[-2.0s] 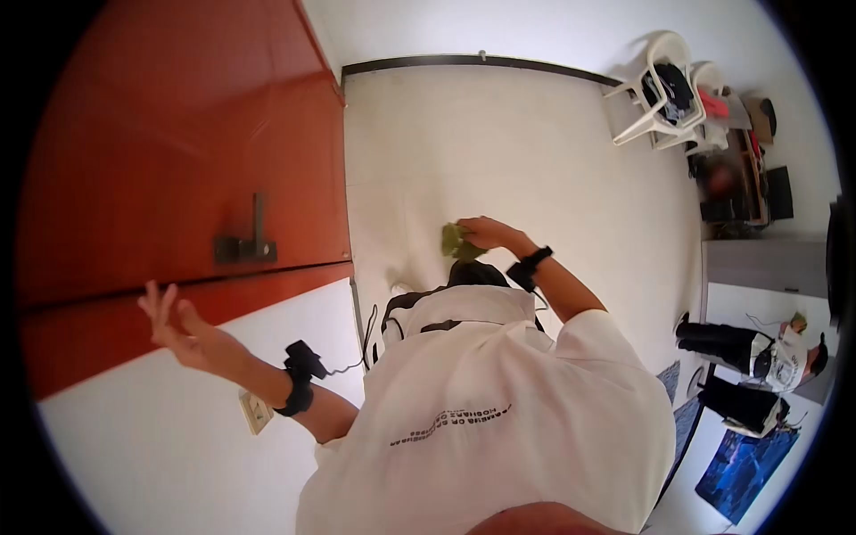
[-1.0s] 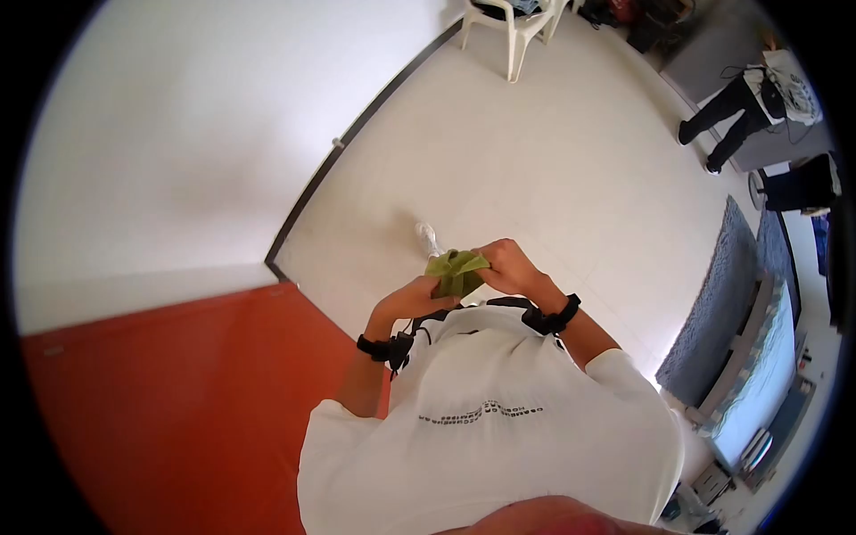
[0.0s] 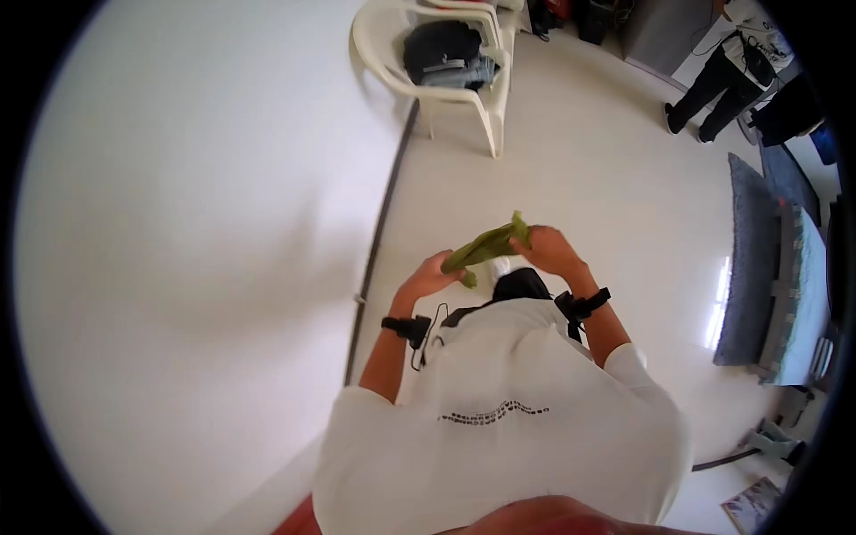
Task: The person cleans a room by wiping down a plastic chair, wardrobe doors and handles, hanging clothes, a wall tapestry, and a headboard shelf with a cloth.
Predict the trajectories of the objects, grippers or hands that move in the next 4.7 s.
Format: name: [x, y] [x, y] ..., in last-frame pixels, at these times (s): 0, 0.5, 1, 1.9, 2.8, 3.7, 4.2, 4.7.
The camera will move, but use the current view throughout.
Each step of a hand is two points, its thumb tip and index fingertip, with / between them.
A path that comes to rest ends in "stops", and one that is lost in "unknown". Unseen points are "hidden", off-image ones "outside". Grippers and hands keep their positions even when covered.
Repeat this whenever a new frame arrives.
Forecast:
green cleaning cloth: [487, 246] [425, 147] [502, 155] [429, 82] [398, 79] [403, 87] [469, 106] [452, 120]
left hand: [463, 275]/[461, 265] [430, 168]/[436, 158] [402, 98]/[403, 79] [374, 71]/[386, 62] [386, 83]/[388, 84] [375, 78]/[390, 77] stops
right hand: [512, 242]/[525, 247] [440, 164]/[432, 146] [497, 148]/[501, 145] [411, 85]/[412, 89] [396, 81]/[397, 77] [401, 91]/[402, 89] [473, 106]/[480, 106] [461, 113]/[473, 106]

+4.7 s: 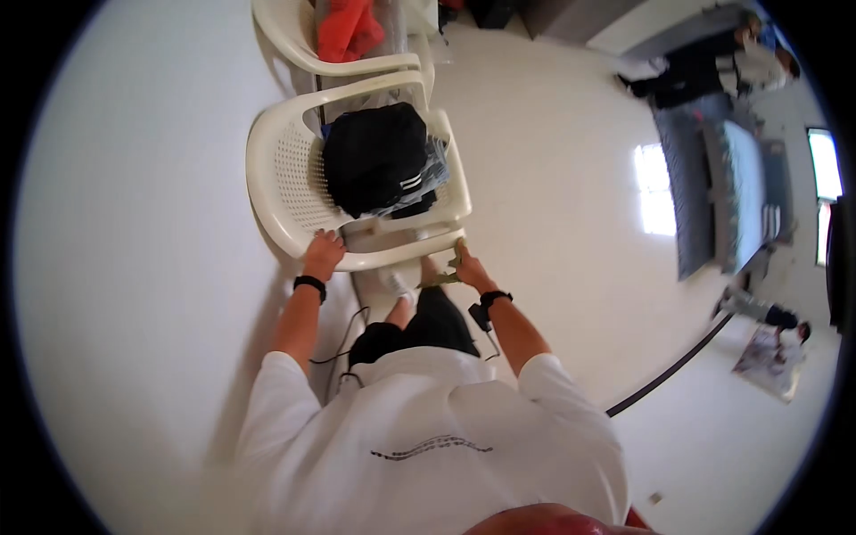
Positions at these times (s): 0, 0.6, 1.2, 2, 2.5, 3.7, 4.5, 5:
green cleaning cloth: [448, 274] [363, 218] [360, 244] [429, 233] [437, 230] [388, 242] [447, 250] [587, 243]
left hand: [328, 262]/[336, 251] [306, 198]/[297, 186] [291, 202]/[287, 196] [289, 202]/[284, 184] [289, 200]/[286, 196] [288, 200]/[286, 196] [290, 202]/[289, 196] [384, 250]/[381, 248]
right hand: [456, 262]/[460, 240] [378, 235]/[370, 220] [344, 261]/[345, 237] [383, 245]/[392, 245] [432, 259]/[426, 230] [393, 266]/[390, 235] [450, 249]/[450, 234] [586, 257]/[591, 244]

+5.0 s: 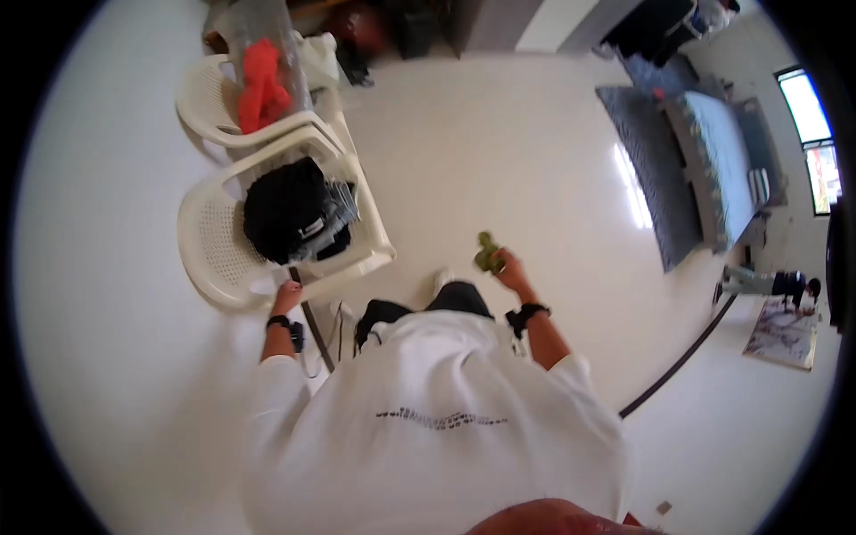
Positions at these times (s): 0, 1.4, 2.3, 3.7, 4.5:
green cleaning cloth: [488, 255] [623, 113] [626, 41] outside outside
left hand: [300, 289]/[299, 288] [606, 104]/[602, 98] [582, 42]/[579, 46] outside outside
right hand: [490, 270]/[493, 256] [626, 102]/[626, 100] [623, 36]/[623, 32] outside outside

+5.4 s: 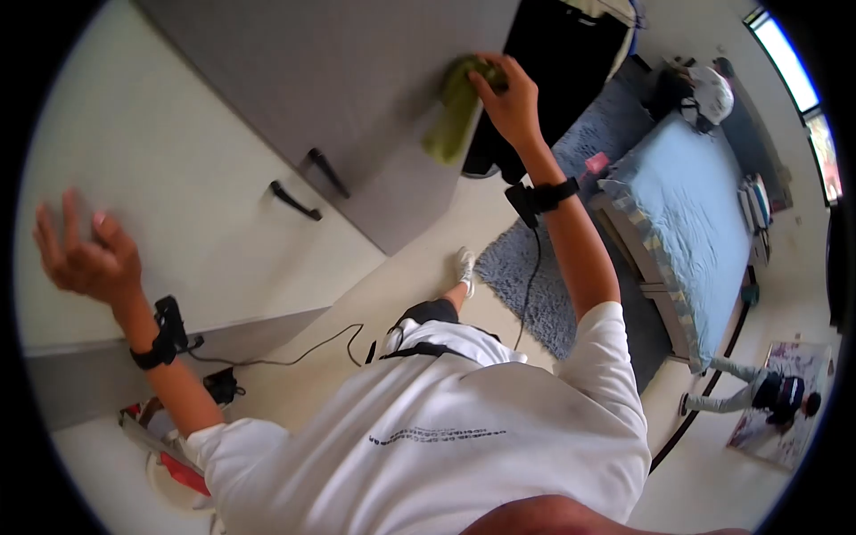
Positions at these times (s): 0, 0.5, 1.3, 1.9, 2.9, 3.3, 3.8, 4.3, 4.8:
green cleaning cloth: [457, 104] [484, 66] [571, 52] [640, 11] [650, 21] [637, 4] [653, 16] outside outside
right hand: [474, 78]/[480, 58] [481, 81]/[485, 51] [580, 58]/[572, 38] [643, 3]/outside [645, 16]/[645, 6] outside [642, 5]/outside outside outside

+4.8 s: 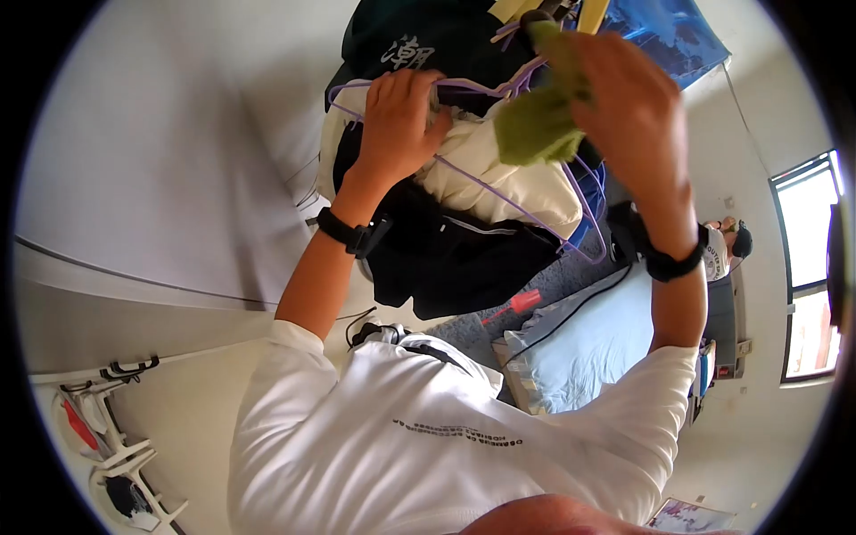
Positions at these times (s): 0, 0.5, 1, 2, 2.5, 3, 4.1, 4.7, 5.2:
green cleaning cloth: [546, 107] [626, 103] [635, 125] [595, 104] [616, 89] [636, 108] [552, 313] [629, 306] [621, 296]
left hand: [443, 108]/[440, 76] [445, 109]/[443, 76] [443, 109]/[441, 77] [445, 109]/[442, 76] [443, 112]/[439, 78] [447, 113]/[445, 81] [590, 397]/[653, 327] [720, 326]/[725, 318] [710, 276]/[718, 278]
right hand: [570, 77]/[567, 47] [625, 69]/[626, 48] [631, 52]/[614, 55] [605, 55]/[600, 26] [645, 51]/[631, 48] [667, 88]/[662, 71] [561, 308]/[572, 299] [635, 303]/[639, 298] [637, 285]/[630, 280]

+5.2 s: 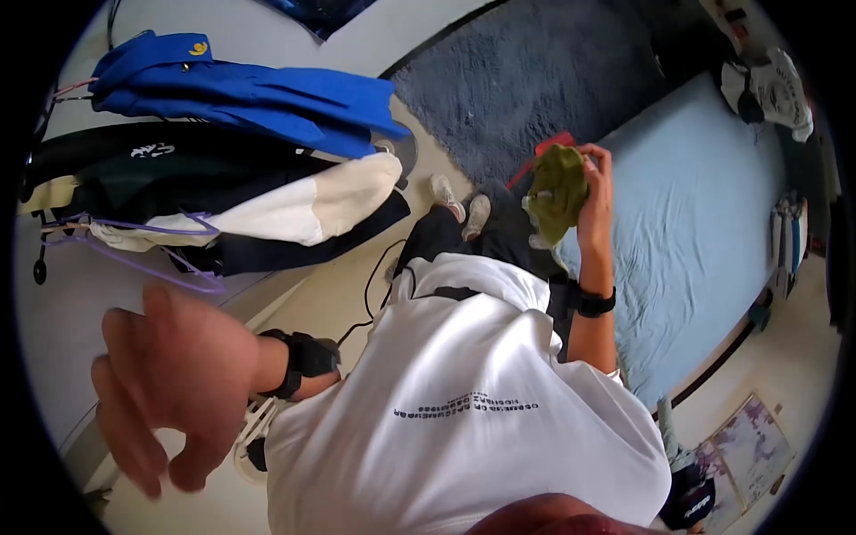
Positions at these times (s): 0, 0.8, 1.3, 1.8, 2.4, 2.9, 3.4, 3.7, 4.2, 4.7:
green cleaning cloth: [558, 191] outside hidden hidden hidden outside outside outside outside outside
left hand: [167, 471]/[179, 502] [237, 87]/[213, 64] [300, 22]/[288, 15] outside unknown
right hand: [595, 163]/[582, 152] outside unknown

